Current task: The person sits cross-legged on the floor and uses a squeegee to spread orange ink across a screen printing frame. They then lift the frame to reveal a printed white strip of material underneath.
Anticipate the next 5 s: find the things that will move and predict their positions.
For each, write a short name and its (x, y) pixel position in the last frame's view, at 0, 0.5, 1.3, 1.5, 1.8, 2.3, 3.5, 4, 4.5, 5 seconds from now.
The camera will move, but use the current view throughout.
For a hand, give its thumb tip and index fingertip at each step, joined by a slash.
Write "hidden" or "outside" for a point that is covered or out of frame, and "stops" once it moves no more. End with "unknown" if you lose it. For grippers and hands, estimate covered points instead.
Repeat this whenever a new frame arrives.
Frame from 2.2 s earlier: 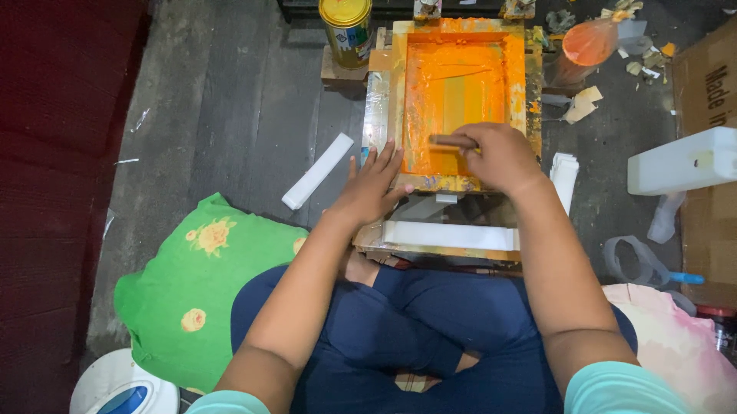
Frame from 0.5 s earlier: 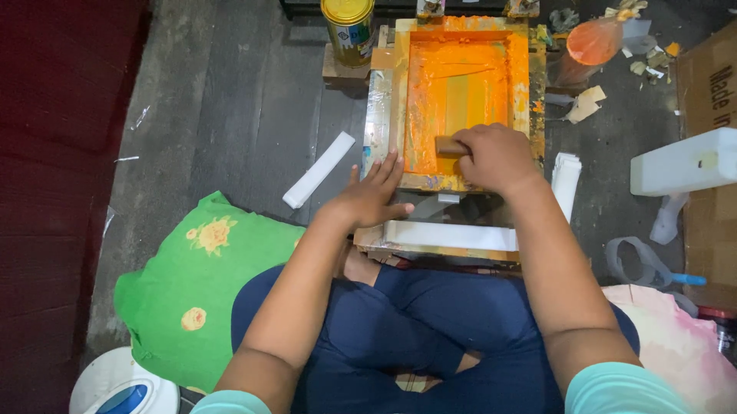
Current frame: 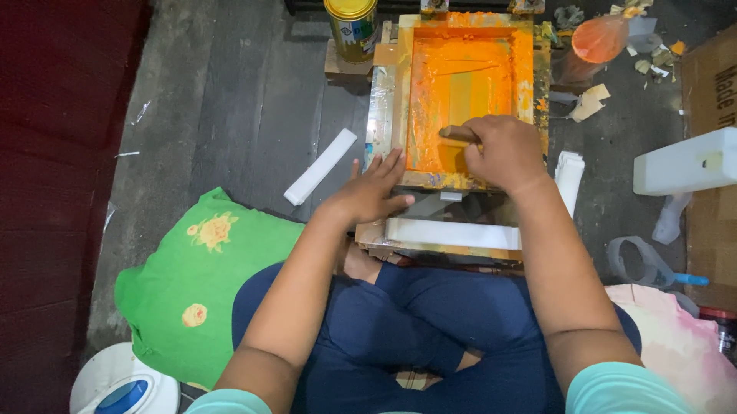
wooden squeegee: (461, 135) (459, 143) (462, 135) (459, 141) (458, 148) (457, 159) (451, 161) (456, 131) (454, 138) (451, 163)
right hand: (476, 148)/(469, 138) (466, 161)/(454, 131) (483, 146)/(467, 137) (474, 155)/(461, 131) (471, 163)/(458, 135) (477, 166)/(477, 166) (474, 167)/(478, 170) (471, 145)/(463, 129) (467, 151)/(459, 133) (466, 169)/(453, 162)

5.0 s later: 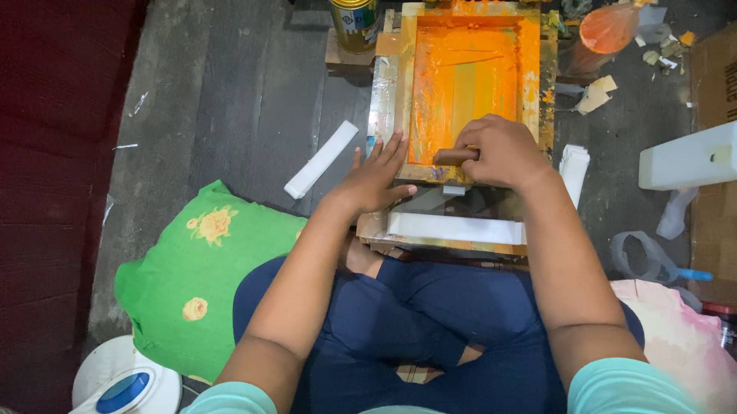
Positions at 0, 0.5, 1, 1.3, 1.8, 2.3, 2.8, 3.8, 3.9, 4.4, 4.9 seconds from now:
wooden squeegee: (457, 156) (456, 151) (521, 174) (510, 155) (519, 156) (541, 137) (579, 115) (532, 143) (529, 139) (529, 156) (529, 156)
orange-inked screen printing frame: (470, 91) (470, 91) (470, 91) (471, 88) (479, 91) (481, 80) (501, 72) (482, 82) (475, 81) (476, 88) (476, 88)
single translucent white strip: (454, 190) (454, 190) (454, 190) (454, 190) (454, 190) (454, 190) (468, 150) (445, 183) (453, 178) (458, 179) (478, 205)
left hand: (414, 189)/(404, 138) (414, 188)/(403, 138) (418, 185)/(400, 137) (417, 176)/(398, 129) (424, 175)/(398, 128) (407, 167)/(388, 128) (456, 197)/(469, 162) (378, 189)/(381, 175) (385, 189)/(388, 177) (400, 193)/(409, 171) (409, 198)/(411, 193)
right hand: (472, 163)/(459, 155) (463, 160)/(455, 151) (530, 192)/(520, 162) (502, 175)/(500, 142) (495, 185)/(505, 130) (494, 166)/(516, 131) (511, 140)/(551, 110) (496, 169)/(509, 133) (492, 170)/(501, 138) (433, 201)/(444, 140) (422, 231)/(426, 242)

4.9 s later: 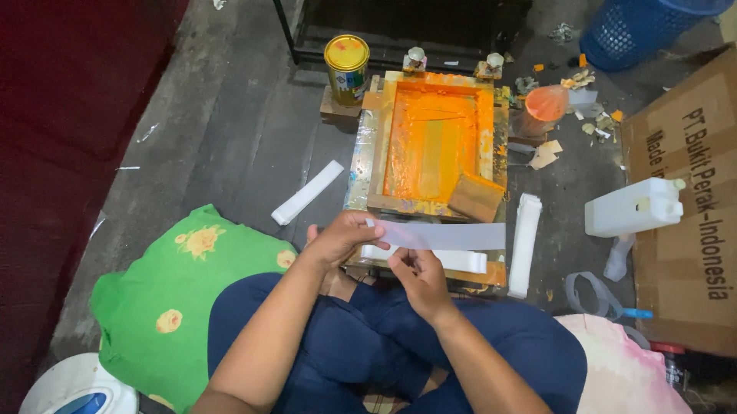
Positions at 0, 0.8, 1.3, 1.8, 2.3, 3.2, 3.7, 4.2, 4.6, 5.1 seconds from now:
single translucent white strip: (438, 236) (452, 244) (441, 242) (416, 228) (392, 215) (386, 207) (386, 205) (368, 211) (345, 210) (337, 210)
left hand: (381, 231)/(383, 228) (397, 243)/(390, 247) (385, 217)/(383, 225) (365, 200)/(366, 212) (340, 189)/(344, 202) (331, 184)/(335, 198) (332, 183)/(337, 193) (356, 196)/(373, 181) (379, 213)/(394, 196) (393, 225)/(405, 225)
right hand: (390, 258)/(393, 267) (407, 240)/(397, 230) (418, 233)/(407, 223) (424, 230)/(414, 216) (424, 226)/(417, 211) (433, 219)/(426, 203) (440, 221)/(429, 203) (427, 225)/(418, 209) (403, 233)/(396, 226) (393, 236)/(392, 245)

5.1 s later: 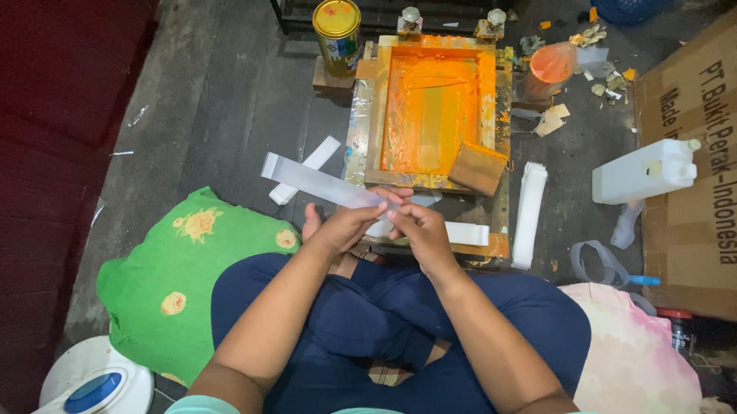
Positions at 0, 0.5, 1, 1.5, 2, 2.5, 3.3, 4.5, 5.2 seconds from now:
single translucent white strip: (328, 187) (339, 193) (361, 198) (383, 197) (408, 196) (417, 181) (411, 177) (413, 178) (419, 178)
left hand: (388, 201)/(401, 200) (388, 197)/(400, 195) (384, 194)/(397, 185) (385, 194)/(397, 185) (386, 193)/(397, 183) (378, 192)/(385, 186) (362, 178)/(363, 173) (375, 190)/(370, 165) (362, 199)/(371, 157)
right hand: (390, 213)/(389, 222) (401, 212)/(401, 219) (421, 200)/(421, 205) (446, 191)/(446, 197) (474, 185)/(471, 190) (483, 182)/(480, 186) (475, 186)/(474, 182) (484, 184)/(476, 182) (465, 184)/(481, 176)

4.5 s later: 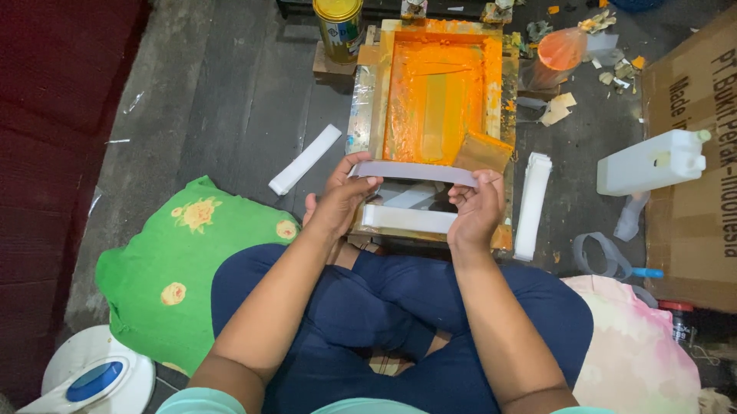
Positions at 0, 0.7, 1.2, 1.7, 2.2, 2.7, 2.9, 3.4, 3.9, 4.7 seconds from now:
single translucent white strip: (415, 170) (420, 170) (423, 173) (422, 172) (432, 179) (443, 191) (450, 198) (452, 203) (459, 202) (421, 187)
left hand: (376, 181)/(371, 156) (363, 191)/(372, 148) (361, 177)/(369, 143) (360, 167)/(368, 142) (364, 163)/(378, 154) (375, 174)/(382, 172) (383, 178)/(387, 181) (392, 184)/(391, 188) (402, 202)/(397, 204) (361, 166)/(365, 172)
right hand: (486, 177)/(479, 174) (467, 177)/(483, 169) (465, 176)/(490, 159) (464, 177)/(484, 160) (454, 177)/(467, 162) (430, 182)/(433, 172) (416, 187)/(418, 175) (411, 189)/(407, 174) (416, 187)/(409, 179) (423, 184)/(414, 174)

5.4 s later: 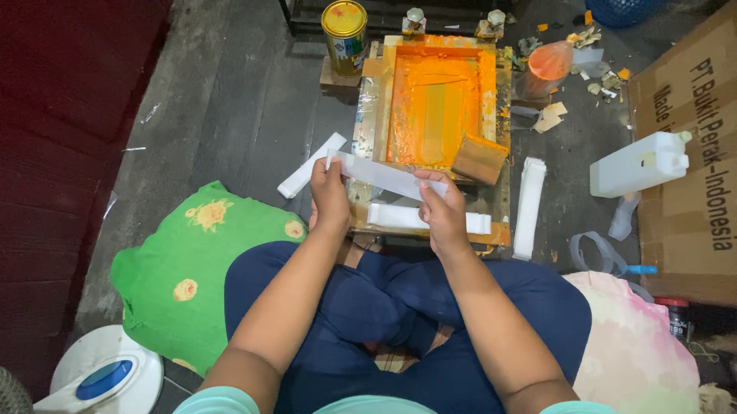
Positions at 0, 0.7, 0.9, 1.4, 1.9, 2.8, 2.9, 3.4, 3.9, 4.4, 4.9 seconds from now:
single translucent white strip: (387, 176) (376, 174) (374, 173) (376, 167) (357, 180) (363, 187) (359, 187) (378, 187) (397, 187) (417, 187) (429, 186)
left hand: (336, 157)/(342, 161) (321, 154)/(326, 162) (319, 153)/(322, 163) (335, 146)/(344, 139) (387, 172)/(402, 159) (401, 186)/(416, 189) (402, 183)/(419, 186) (398, 182)/(413, 182) stops
right hand: (423, 184)/(416, 172) (427, 183)/(419, 164) (428, 183)/(420, 166) (431, 181)/(429, 172) (412, 189)/(412, 188) (409, 191)/(411, 192) (412, 190)/(413, 190) (438, 179)/(436, 181) (458, 174)/(456, 177) (482, 171)/(479, 174) (495, 170)/(491, 174)

